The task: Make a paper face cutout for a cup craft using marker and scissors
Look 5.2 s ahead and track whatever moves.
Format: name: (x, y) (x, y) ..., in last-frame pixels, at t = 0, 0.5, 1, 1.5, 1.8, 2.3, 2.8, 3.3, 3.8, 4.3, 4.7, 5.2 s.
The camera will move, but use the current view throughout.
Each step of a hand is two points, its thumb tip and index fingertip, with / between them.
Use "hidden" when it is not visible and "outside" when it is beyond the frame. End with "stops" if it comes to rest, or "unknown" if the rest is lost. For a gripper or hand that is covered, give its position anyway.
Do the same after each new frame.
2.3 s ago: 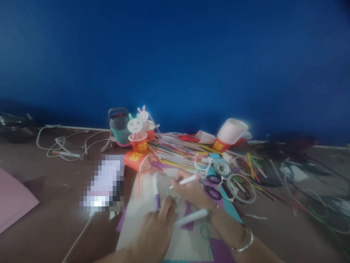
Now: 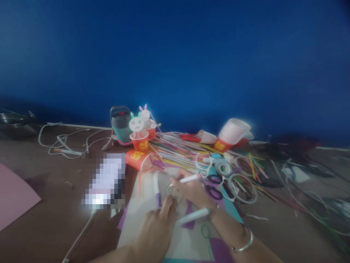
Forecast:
white marker with pink end: (186, 180) (185, 182) (184, 182) (198, 171) (200, 171) (200, 173) (201, 172) (196, 176) (188, 182) stops
right hand: (173, 178)/(178, 184) (172, 182)/(178, 186) (171, 182)/(177, 186) (186, 164)/(191, 174) (188, 163)/(193, 173) (185, 167)/(191, 174) (188, 166)/(194, 174) (182, 173)/(188, 178) (174, 180)/(180, 186) stops

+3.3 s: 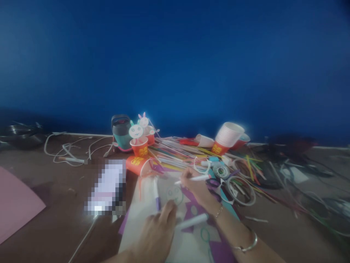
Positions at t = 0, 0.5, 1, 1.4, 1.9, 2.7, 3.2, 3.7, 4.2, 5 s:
white marker with pink end: (194, 180) (186, 185) (185, 186) (185, 186) (185, 186) (186, 186) (186, 186) (185, 186) (185, 186) (188, 182)
left hand: (166, 225)/(176, 216) (163, 230)/(176, 215) stops
right hand: (180, 177)/(186, 182) (173, 184)/(179, 190) (173, 185)/(178, 190) (172, 185)/(179, 190) (172, 185)/(179, 191) (173, 185)/(179, 190) (174, 185)/(180, 189) (174, 185)/(179, 190) (174, 185)/(179, 189) (177, 180)/(182, 185)

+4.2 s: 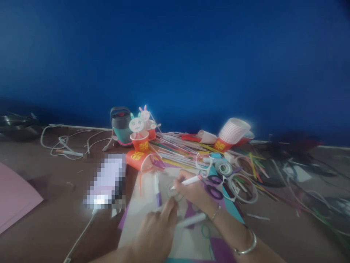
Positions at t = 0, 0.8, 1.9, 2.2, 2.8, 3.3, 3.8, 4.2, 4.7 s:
white marker with pink end: (187, 182) (190, 179) (194, 181) stops
right hand: (175, 181)/(181, 186) (178, 177)/(183, 181) (181, 179)/(187, 184) stops

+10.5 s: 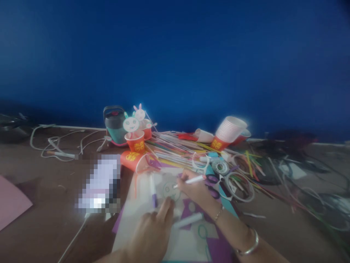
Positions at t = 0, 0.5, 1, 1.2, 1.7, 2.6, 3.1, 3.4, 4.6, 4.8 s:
right hand: (179, 179)/(184, 184) (182, 174)/(188, 182) (172, 180)/(179, 186) (172, 182)/(179, 186) (172, 183)/(177, 188) (179, 176)/(186, 182) (177, 177)/(184, 183) (178, 177)/(184, 183) (177, 184)/(184, 189) (176, 185)/(183, 188)

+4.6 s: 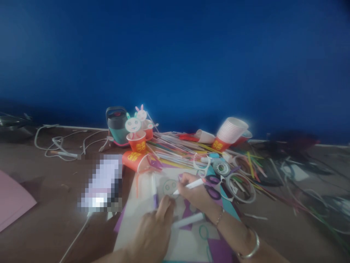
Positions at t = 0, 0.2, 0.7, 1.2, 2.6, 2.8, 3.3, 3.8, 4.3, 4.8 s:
white marker with pink end: (190, 186) (189, 186) (189, 187) (189, 187) (197, 180) (198, 179) (196, 178) (191, 183) (193, 181) (192, 184)
left hand: (159, 226)/(174, 205) (160, 226)/(174, 206) (159, 226)/(173, 205) (160, 227)/(173, 209) (159, 226)/(174, 206) (160, 226)/(174, 209) (161, 225)/(174, 208) (161, 227)/(175, 210) (161, 226)/(174, 208) (161, 225)/(174, 214)

